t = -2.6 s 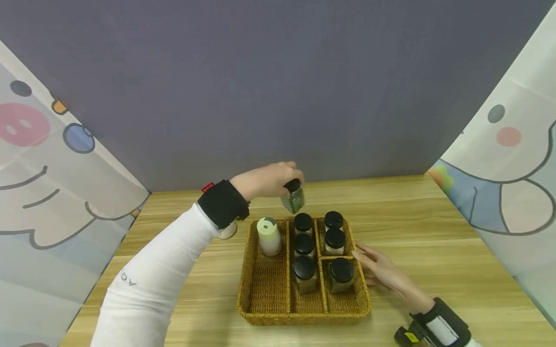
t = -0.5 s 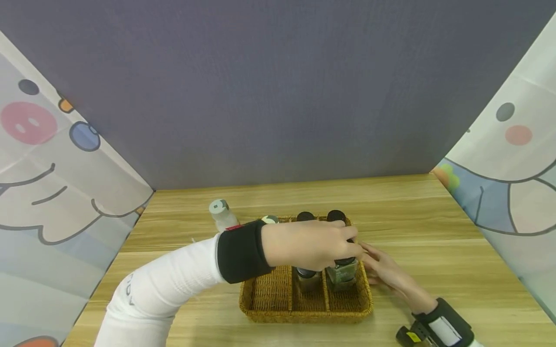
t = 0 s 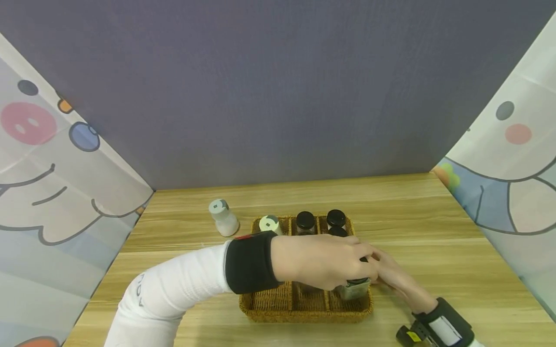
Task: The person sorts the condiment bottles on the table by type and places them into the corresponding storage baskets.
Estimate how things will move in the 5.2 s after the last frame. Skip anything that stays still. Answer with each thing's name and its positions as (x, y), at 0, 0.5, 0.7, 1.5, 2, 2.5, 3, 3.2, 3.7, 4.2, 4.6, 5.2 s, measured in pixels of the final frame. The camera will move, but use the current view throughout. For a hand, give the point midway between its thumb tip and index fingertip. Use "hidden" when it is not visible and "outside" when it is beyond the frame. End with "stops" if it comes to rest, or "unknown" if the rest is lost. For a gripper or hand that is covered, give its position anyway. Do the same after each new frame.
black-lidded glass jar of green spice: (354, 287) (356, 301) (355, 304) hidden hidden hidden hidden (350, 304) hidden hidden hidden (346, 294)
left hand: (361, 287) (364, 302) (360, 304) (359, 316) (358, 316) (358, 319) (356, 319) (355, 319) (356, 317) (359, 316) (356, 315) (343, 306)

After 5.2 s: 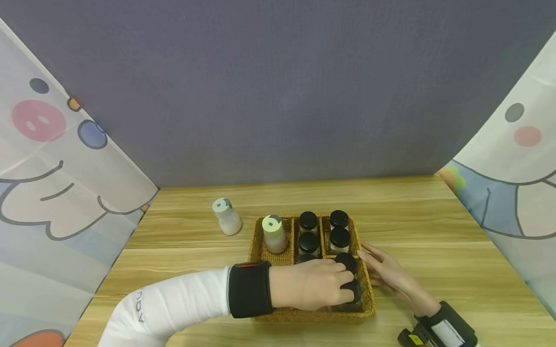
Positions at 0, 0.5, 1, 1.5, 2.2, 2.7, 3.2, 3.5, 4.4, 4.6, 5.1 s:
left hand: (344, 307) (327, 288) (304, 274) (282, 249) (249, 222) (236, 214) (231, 209) stops

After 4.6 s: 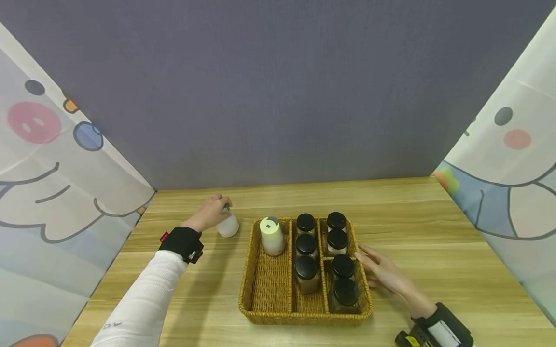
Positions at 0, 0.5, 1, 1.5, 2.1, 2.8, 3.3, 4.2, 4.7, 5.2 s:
white shaker with pale blue cap: (226, 221) (225, 220) (225, 222) (223, 219) (227, 219) (236, 222) (242, 229) (256, 247) (265, 257) (270, 263)
left hand: (229, 213) (227, 214) (225, 215) (223, 213) (228, 212) (236, 217) (242, 225) (257, 246) (267, 256) (275, 263)

